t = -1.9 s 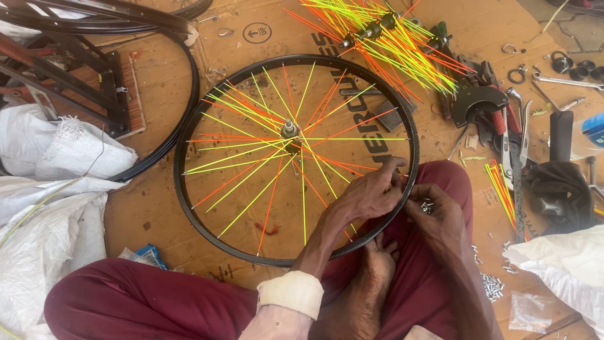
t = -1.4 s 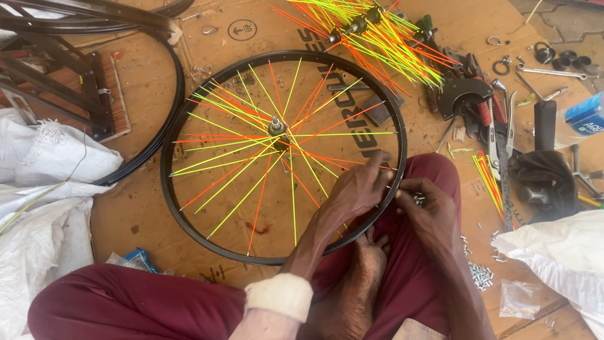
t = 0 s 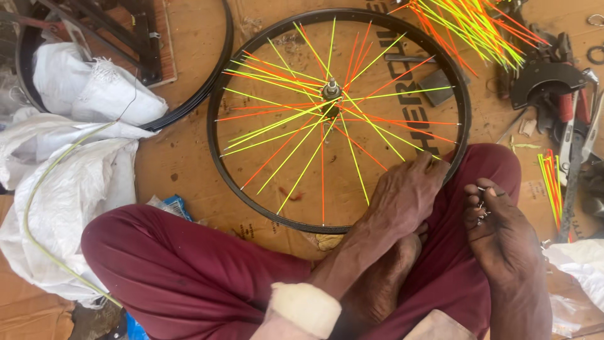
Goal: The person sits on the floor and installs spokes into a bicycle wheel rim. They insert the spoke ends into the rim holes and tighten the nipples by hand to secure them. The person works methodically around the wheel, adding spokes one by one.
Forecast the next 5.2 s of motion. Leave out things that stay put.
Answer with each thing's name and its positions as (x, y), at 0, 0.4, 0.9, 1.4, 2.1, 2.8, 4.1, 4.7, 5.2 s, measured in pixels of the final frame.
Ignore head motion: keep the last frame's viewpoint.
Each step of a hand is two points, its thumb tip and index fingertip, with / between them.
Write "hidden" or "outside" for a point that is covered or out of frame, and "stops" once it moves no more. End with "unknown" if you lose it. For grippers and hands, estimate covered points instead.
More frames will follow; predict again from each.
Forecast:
handful of silver spoke nipples: (481, 210) (486, 211) (480, 203) (464, 196) (474, 193) (476, 197) (469, 202) (468, 202) (465, 205)
left hand: (433, 181)/(436, 167) (382, 228)/(365, 218) (389, 222)/(380, 222) (415, 151)/(379, 140) (440, 159)/(421, 153) (432, 147)/(418, 154) (428, 151)/(412, 159) stops
right hand: (492, 191)/(484, 182) (495, 190)/(487, 179) (484, 195)/(481, 186) (470, 194)/(467, 185) (477, 187)/(471, 180) (455, 188)/(459, 188) (448, 191)/(451, 186) stops

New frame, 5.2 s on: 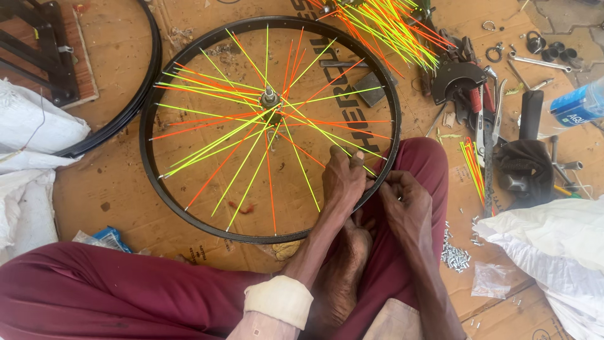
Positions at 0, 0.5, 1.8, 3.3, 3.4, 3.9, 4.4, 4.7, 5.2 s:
left hand: (361, 150)/(351, 157) (359, 152)/(349, 158) (357, 150)/(349, 157) (362, 145)/(356, 142) (373, 158)/(371, 152) (380, 164)/(377, 152) (260, 121)/(252, 105) (249, 110)/(247, 107) (281, 143)/(277, 143)

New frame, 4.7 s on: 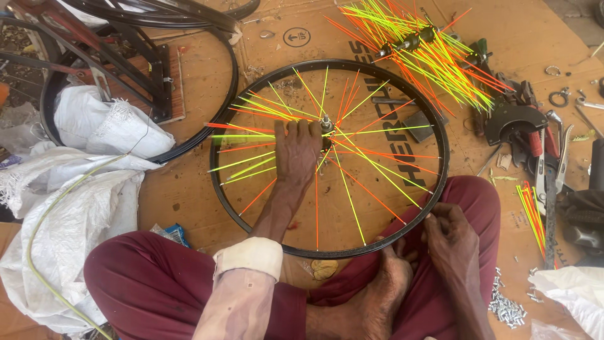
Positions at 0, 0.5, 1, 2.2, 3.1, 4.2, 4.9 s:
black bicycle wheel with neon spokes: (329, 159) (331, 160) (330, 159) (329, 154) (311, 168) (314, 165) (314, 164)
left hand: (309, 136)/(309, 134) (335, 166)/(330, 166) (323, 150)/(324, 164) (304, 110)/(319, 117) (350, 168)/(340, 162) (416, 190)/(415, 183) (414, 188)/(412, 181)
right hand: (428, 214)/(430, 210) (431, 216)/(430, 211) (436, 211)/(432, 211) (408, 214)/(406, 231) (466, 208)/(454, 197) (443, 201)/(444, 194) (430, 203)/(431, 199)

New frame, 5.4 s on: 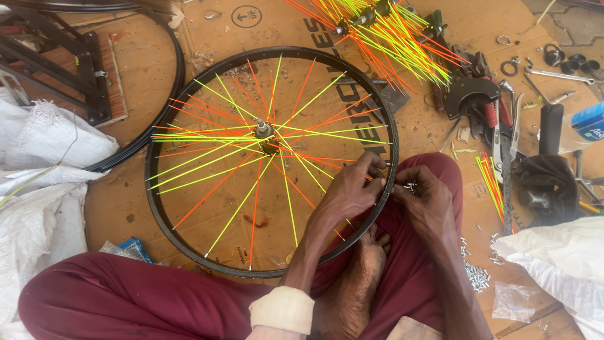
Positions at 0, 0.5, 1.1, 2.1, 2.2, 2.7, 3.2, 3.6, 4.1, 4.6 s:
handful of silver spoke nipples: (411, 188) (410, 191) (413, 206) (415, 198) (406, 199) (410, 206) (409, 205) (408, 207) stops
left hand: (383, 180)/(380, 166) (383, 177)/(381, 157) (382, 179)/(384, 153) (392, 198)/(369, 180) (394, 179)/(377, 174) (372, 188)/(368, 178) (375, 187)/(369, 177) (382, 192)/(382, 174) (384, 183)/(382, 166) (382, 190)/(384, 163)
right hand: (395, 188)/(398, 183) (393, 192)/(393, 184) (414, 203)/(409, 195) (419, 198)/(415, 191) (408, 201)/(407, 191) (390, 203)/(392, 200) (392, 199)/(397, 193) (390, 199)/(391, 194) (388, 201)/(389, 196) (389, 203)/(388, 199)

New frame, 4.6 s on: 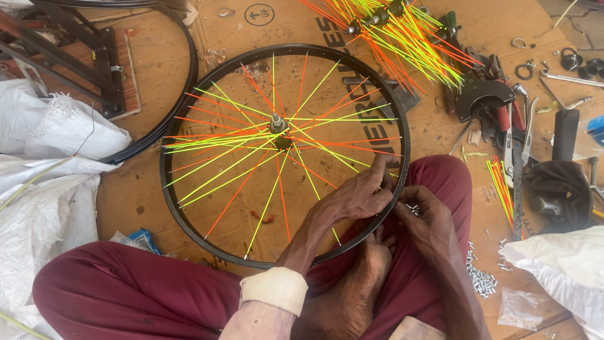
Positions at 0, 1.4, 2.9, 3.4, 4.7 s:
handful of silver spoke nipples: (414, 210) hidden (403, 225) (405, 224) (430, 210)
left hand: (390, 190)/(394, 162) (241, 154)/(238, 142) (256, 173)/(250, 149) (269, 159)/(271, 157) (322, 174)/(297, 148)
right hand: (397, 203)/(396, 198) (404, 205)/(402, 197) (401, 203)/(399, 197) (401, 203)/(398, 198) (442, 194)/(430, 191)

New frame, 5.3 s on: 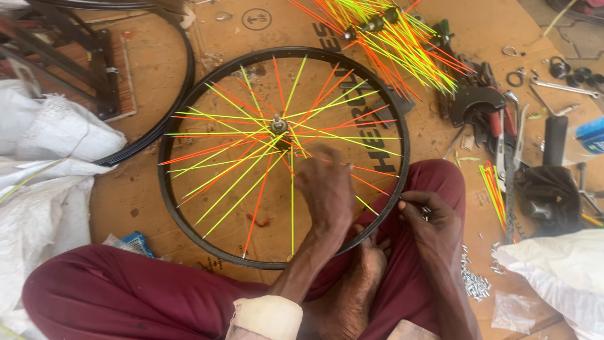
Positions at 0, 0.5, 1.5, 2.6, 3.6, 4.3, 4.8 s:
handful of silver spoke nipples: (426, 212) (418, 211) (414, 210) (422, 221) (413, 205) (424, 206) (422, 208)
left hand: (349, 169)/(325, 151) (384, 198)/(380, 191) (389, 190)/(389, 171) (394, 193)/(395, 169) (405, 197)/(387, 186) (388, 189)/(392, 181) (387, 190)/(393, 181)
right hand: (403, 205)/(403, 198) (398, 206)/(401, 200) (394, 205)/(395, 197) (422, 213)/(416, 205) (416, 206)/(412, 196) (406, 201)/(408, 197) (401, 201)/(403, 197)

